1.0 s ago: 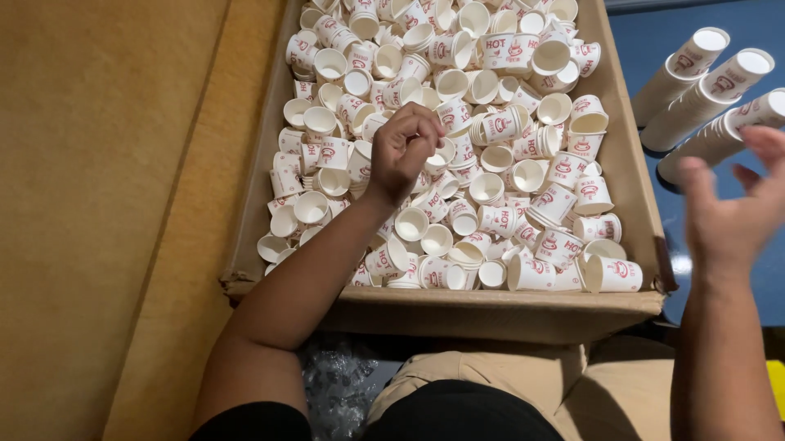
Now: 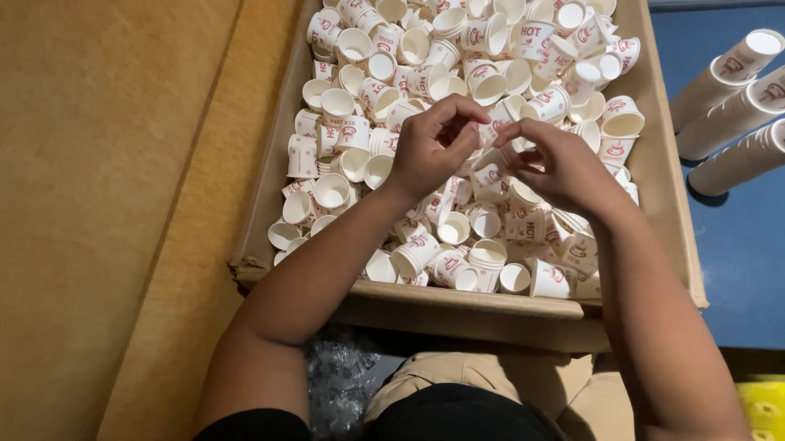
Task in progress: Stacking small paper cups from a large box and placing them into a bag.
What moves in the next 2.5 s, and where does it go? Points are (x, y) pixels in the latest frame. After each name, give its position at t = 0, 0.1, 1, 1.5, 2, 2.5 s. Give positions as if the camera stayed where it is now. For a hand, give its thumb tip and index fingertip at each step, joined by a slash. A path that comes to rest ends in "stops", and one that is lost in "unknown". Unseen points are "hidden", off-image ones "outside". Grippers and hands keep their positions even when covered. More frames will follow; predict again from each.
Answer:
short stack of white paper cups with red print: hidden hidden (461, 140) (473, 138) (468, 131) (493, 163)
white paper cup with red print: hidden hidden hidden (531, 155) (470, 127) hidden
left hand: (472, 123)/(481, 118) (487, 135)/(495, 126) (506, 200)/(511, 142) (502, 163)/(489, 117) (503, 156)/(485, 124) (516, 195)/(513, 130)
right hand: (505, 172)/(500, 142) (513, 178)/(519, 136) (500, 158)/(499, 122) (515, 169)/(549, 119) (533, 156)/(552, 113) (524, 147)/(565, 95)

